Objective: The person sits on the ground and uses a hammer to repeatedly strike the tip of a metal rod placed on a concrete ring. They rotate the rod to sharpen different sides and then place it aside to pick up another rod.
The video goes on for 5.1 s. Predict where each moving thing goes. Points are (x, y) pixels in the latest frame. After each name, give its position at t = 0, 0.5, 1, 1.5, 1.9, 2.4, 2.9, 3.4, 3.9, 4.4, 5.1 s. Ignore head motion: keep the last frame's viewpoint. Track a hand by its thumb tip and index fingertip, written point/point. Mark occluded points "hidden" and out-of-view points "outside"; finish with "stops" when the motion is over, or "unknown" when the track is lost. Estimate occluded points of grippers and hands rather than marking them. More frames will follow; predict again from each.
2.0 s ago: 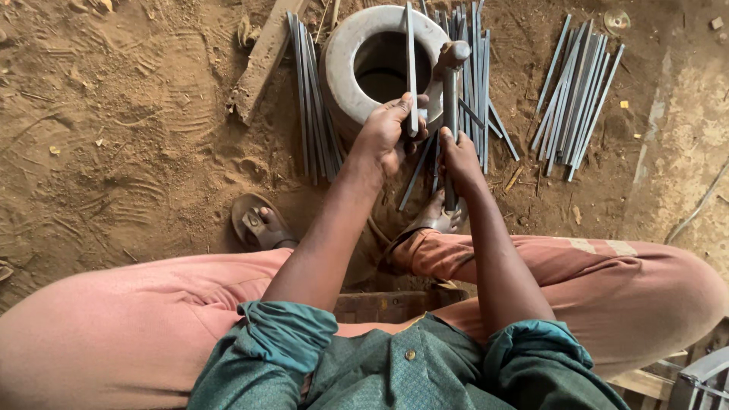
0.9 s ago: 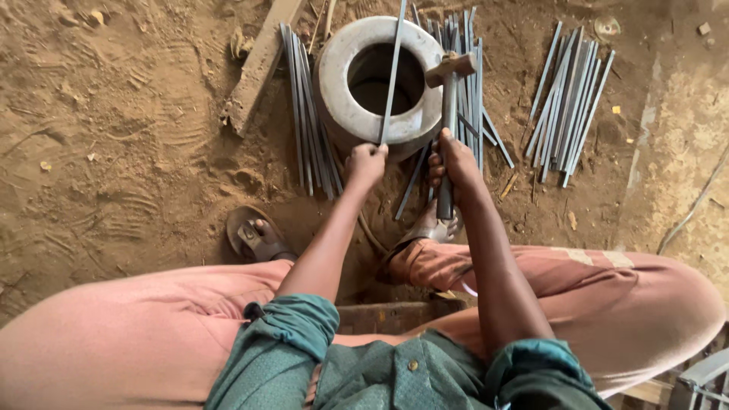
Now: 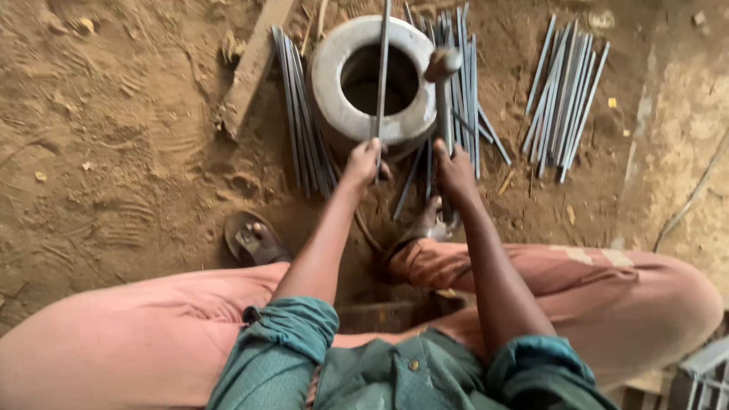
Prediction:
square metal rod: (382, 82) (377, 95) (377, 88) (381, 89) (381, 84) (381, 87) (394, 72) (399, 69) (399, 62) (399, 65) (399, 68)
metal-handled hammer: (444, 123) (440, 127) (448, 125) (458, 66) (435, 91) (417, 138) (417, 143) stops
left hand: (380, 129)/(391, 144) (375, 130)/(387, 146) (381, 134)/(383, 151) (381, 148)/(389, 168) (383, 142)/(391, 165) (379, 114)/(402, 120) (386, 95)/(404, 85) (395, 85)/(418, 86) (399, 80)/(425, 84) (397, 86)/(418, 81) (399, 84)/(416, 78)
right hand: (437, 138)/(440, 153) (432, 137)/(432, 156) (443, 121)/(434, 136) (442, 95)/(436, 94) (431, 122)/(431, 127) (418, 153)/(416, 165) (410, 155)/(413, 170) stops

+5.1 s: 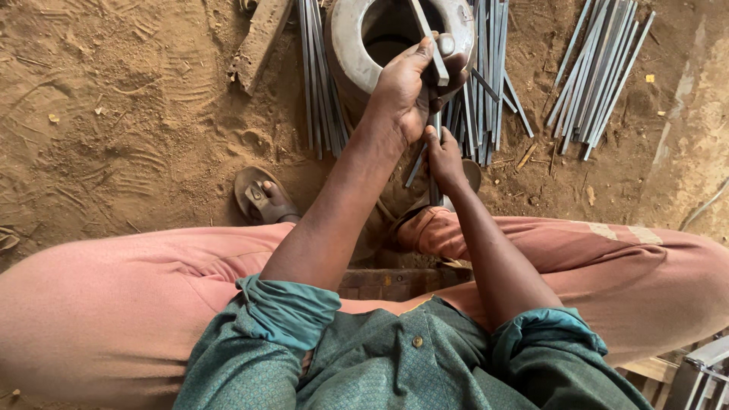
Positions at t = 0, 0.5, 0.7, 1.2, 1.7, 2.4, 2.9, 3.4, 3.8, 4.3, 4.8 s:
square metal rod: (424, 25) (424, 27) (425, 32) (424, 31) (422, 29) (394, 47) stops
metal-handled hammer: (436, 116) (436, 115) (436, 114) (435, 112) (435, 112) (432, 107) (435, 113) (433, 115) (428, 112) (475, 51) (458, 79)
left hand: (423, 43)/(441, 38) (425, 46)/(445, 46) (434, 46)/(448, 49) (433, 39)/(447, 50) (420, 46)/(445, 45) (394, 88)/(402, 104) (398, 106)/(385, 114) (395, 106)/(386, 120) (393, 89)/(399, 114) (393, 98)/(399, 126) (393, 99)/(395, 125)
right hand: (428, 126)/(428, 141) (428, 126)/(428, 141) (427, 127)/(427, 141) (427, 127)/(426, 140) (427, 127)/(426, 141) (426, 126)/(425, 140) (428, 133)/(424, 143) (427, 135)/(424, 142) (417, 132)/(420, 134) (447, 82)/(452, 72) (446, 109)/(448, 113)

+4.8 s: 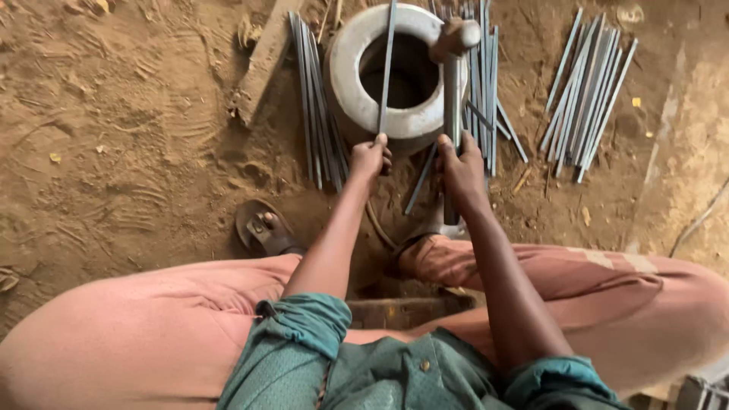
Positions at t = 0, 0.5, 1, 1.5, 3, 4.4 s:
square metal rod: (386, 75) (384, 74) (414, 63) (416, 69) stops
metal-handled hammer: (452, 107) (457, 123) (455, 124) stops
left hand: (389, 125)/(392, 149) (383, 130)/(391, 146) (429, 97)/(438, 112) (435, 104)/(443, 118) (455, 109)/(445, 111) (442, 117)/(432, 109)

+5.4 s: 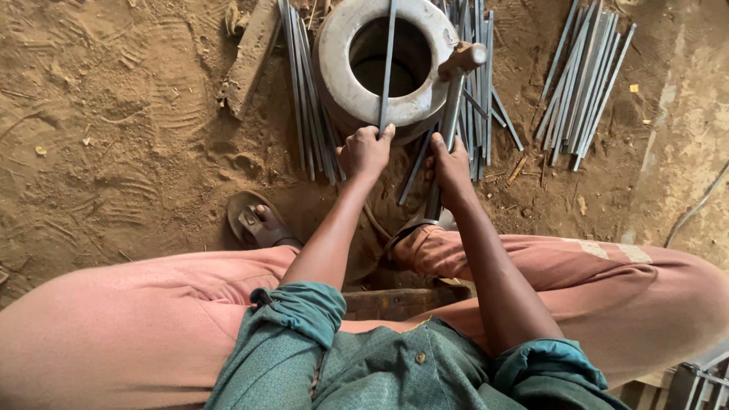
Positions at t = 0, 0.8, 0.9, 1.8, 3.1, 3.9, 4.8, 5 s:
square metal rod: (388, 66) (388, 68) (388, 72) (391, 60) (409, 56) (392, 76) (403, 51) (404, 51)
metal-handled hammer: (450, 116) (480, 73) (479, 61) (452, 112) (449, 115) (424, 89) (456, 110) (453, 110)
left hand: (393, 124)/(381, 139) (391, 119)/(395, 145) (389, 119)/(397, 146) (389, 94)/(405, 105) (409, 85)/(430, 95) (391, 131)/(393, 151) (399, 79)/(416, 96) (405, 75)/(419, 93)
right hand: (434, 135)/(435, 142) (463, 98)/(459, 97) (457, 92)/(455, 87) (444, 140)/(447, 146) (437, 138)/(436, 144) (418, 108)/(418, 114) (445, 127)/(446, 137) (444, 130)/(447, 138)

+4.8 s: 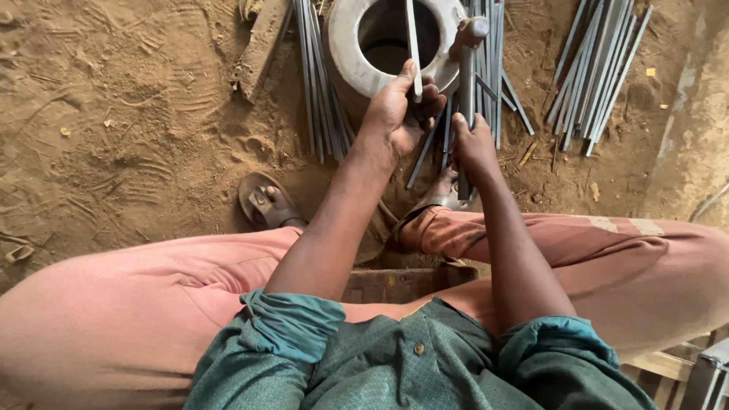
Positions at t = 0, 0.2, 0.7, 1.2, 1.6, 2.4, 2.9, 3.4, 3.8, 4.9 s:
square metal rod: (412, 34) (414, 34) (421, 31) (422, 32) (424, 33) (425, 34) (425, 32) (424, 42) (410, 38) (398, 39)
metal-handled hammer: (466, 96) (463, 96) (465, 98) (466, 98) (465, 100) (466, 101) (466, 100) (463, 97) (456, 102) (485, 41)
left hand: (408, 63)/(425, 80) (414, 58)/(428, 76) (422, 52)/(438, 69) (425, 52)/(443, 70) (426, 51)/(447, 65) (423, 63)/(447, 55) (426, 55)/(447, 56) (427, 69)/(448, 69) (411, 66)/(429, 80) (387, 128)/(387, 134)
right hand: (455, 113)/(456, 124) (453, 116)/(456, 125) (454, 118)/(456, 128) (453, 118)/(454, 128) (452, 116)/(454, 127) (455, 124)/(456, 130) (452, 124)/(454, 130) (452, 122)/(453, 126) (444, 122)/(449, 131) (470, 78)/(465, 81)

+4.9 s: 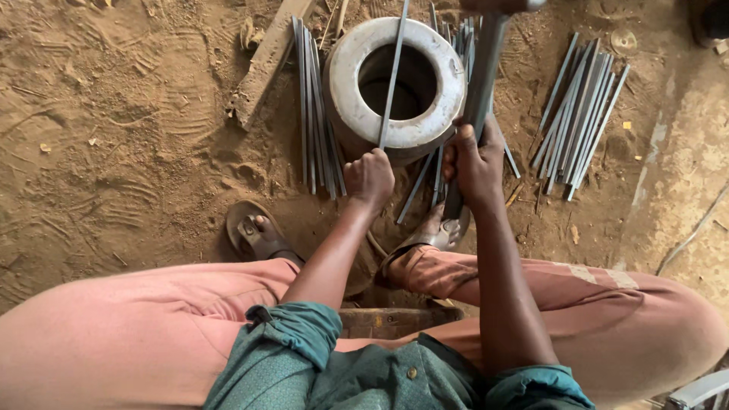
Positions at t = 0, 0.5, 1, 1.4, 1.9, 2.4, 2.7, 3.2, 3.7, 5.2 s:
square metal rod: (394, 75) (395, 85) (396, 94) (396, 102) (396, 121) (401, 107) (415, 89) (411, 90) (405, 82) (426, 82)
metal-handled hammer: (478, 91) (452, 94) (479, 82) (452, 97) (474, 89) (460, 122) (453, 130) (452, 132) (461, 132) (453, 139)
left hand: (379, 158)/(379, 164) (381, 161)/(381, 169) (391, 165)/(392, 183) (396, 168)/(402, 182) (392, 172)/(400, 185) (391, 161)/(397, 173) (419, 137)/(419, 150) (410, 136)/(412, 142) (385, 140)/(382, 146) (429, 106)/(427, 122)
right hand: (463, 124)/(458, 125) (440, 124)/(439, 129) (460, 107)/(457, 103) (441, 128)/(440, 129) (459, 112)/(454, 109) (454, 139)/(452, 151) (448, 147)/(447, 157) (445, 148)/(444, 160) (461, 140)/(446, 153) (447, 160)/(447, 169)

